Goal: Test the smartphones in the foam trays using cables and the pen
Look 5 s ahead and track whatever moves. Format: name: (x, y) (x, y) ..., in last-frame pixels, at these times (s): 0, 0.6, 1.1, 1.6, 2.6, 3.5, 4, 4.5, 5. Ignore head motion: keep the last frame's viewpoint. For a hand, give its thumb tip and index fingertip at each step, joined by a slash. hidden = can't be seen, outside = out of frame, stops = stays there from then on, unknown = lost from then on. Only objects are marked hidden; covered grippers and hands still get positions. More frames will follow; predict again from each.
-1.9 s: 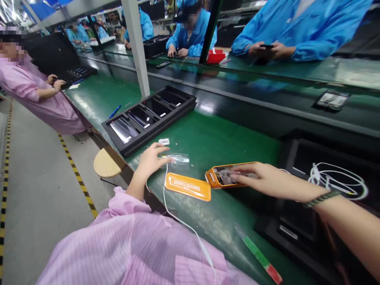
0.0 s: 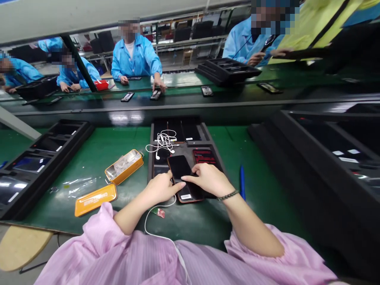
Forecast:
orange tin lid: (96, 199) (96, 199) (96, 199) (96, 199) hidden (90, 200) (129, 162) (130, 156) (129, 159)
orange tin box of small parts: (124, 167) (124, 167) (124, 167) (124, 167) (124, 167) (124, 167) (124, 167) (136, 161) (136, 162)
white cable with inline remote: (150, 233) (170, 220) (170, 219) (173, 219) hidden (128, 215) (135, 206) (139, 201) (139, 200)
left hand: (184, 184)/(176, 177) (181, 206)/(175, 177) (179, 212)/(174, 183) (184, 212)/(176, 182) unknown
right hand: (182, 176)/(191, 178) (195, 177)/(191, 181) (189, 177)/(196, 181) (190, 176)/(195, 178) (195, 186)/(187, 181) (202, 178)/(195, 161) (211, 176)/(202, 162) stops

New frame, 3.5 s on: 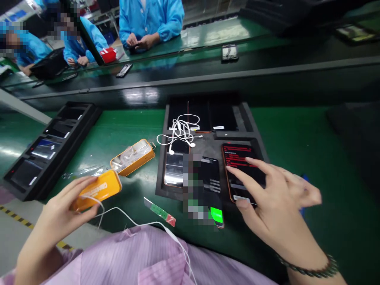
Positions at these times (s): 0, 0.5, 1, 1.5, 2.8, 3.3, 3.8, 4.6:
orange tin lid: (99, 190) (138, 152) (138, 146) (138, 149) (139, 150) (133, 151) stops
orange tin box of small parts: (132, 158) (132, 158) (143, 156) (143, 157) (141, 159) (136, 160) stops
white cable with inline remote: (131, 219) (140, 206) (143, 201) (144, 199) (146, 199) (95, 269) (116, 249) (138, 228)
left hand: (94, 199)/(96, 180) (135, 162)/(135, 148) (136, 153)/(135, 142) (136, 155)/(135, 145) (140, 157)/(140, 146) outside/(35, 208) unknown
right hand: (234, 196)/(225, 166) (252, 200)/(236, 170) (249, 204)/(233, 175) (248, 204)/(233, 174) (225, 189)/(217, 175) (240, 227)/(229, 221) (224, 202)/(217, 188) (215, 169)/(220, 160)

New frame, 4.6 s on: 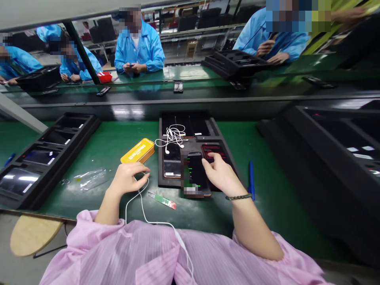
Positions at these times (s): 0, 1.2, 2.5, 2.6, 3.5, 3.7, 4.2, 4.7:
smartphone with orange case: (196, 173) (176, 199) (179, 201) (180, 202) (181, 198) (182, 198) (181, 197) (179, 194)
white cable with inline remote: (145, 219) (129, 182) (131, 187) stops
left hand: (147, 173)/(149, 174) (159, 164)/(159, 177) (166, 164)/(178, 158) (166, 165)/(178, 162) (166, 165)/(174, 163) (167, 165)/(174, 164) (165, 164)/(169, 173) (163, 164)/(168, 170)
right hand: (202, 160)/(204, 156) (183, 178)/(174, 171) (186, 179)/(179, 169) (186, 181)/(180, 170) (187, 172)/(178, 166) (188, 173)/(178, 167) (189, 175)/(180, 167) (191, 174)/(178, 171)

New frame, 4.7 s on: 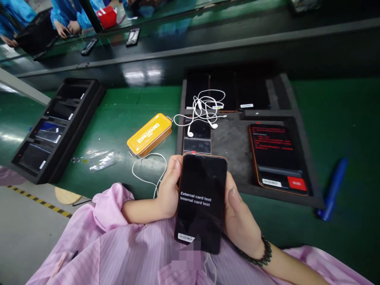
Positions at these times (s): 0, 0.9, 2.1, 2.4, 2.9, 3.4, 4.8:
smartphone with orange case: (201, 203) (199, 201) (199, 197) (207, 201) (219, 222) (220, 223) (235, 166)
left hand: (180, 159)/(187, 167) (180, 157)/(185, 166) (178, 154)/(177, 164) (183, 157)/(179, 162) (193, 172)/(187, 176) unknown
right hand: (228, 184)/(203, 169) (230, 186)/(200, 166) (235, 186)/(190, 181) (260, 192)/(184, 181) (292, 227)/(191, 203) (295, 224)/(196, 198) (242, 209)/(218, 178)

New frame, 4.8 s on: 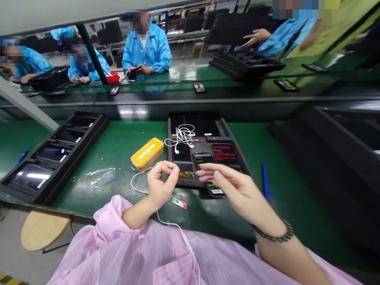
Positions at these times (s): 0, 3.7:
left hand: (179, 167)/(171, 178) (187, 143)/(186, 130)
right hand: (211, 171)/(200, 167) outside/(321, 279)

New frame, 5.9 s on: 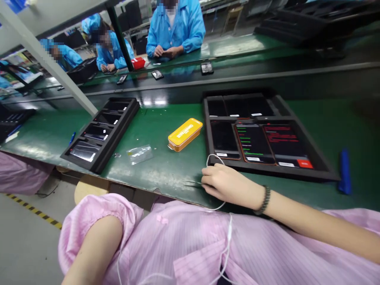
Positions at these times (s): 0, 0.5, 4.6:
green and red tweezers: (194, 184) (185, 135) hidden
right hand: (201, 181)/(206, 187) (191, 134)/(185, 135) unknown

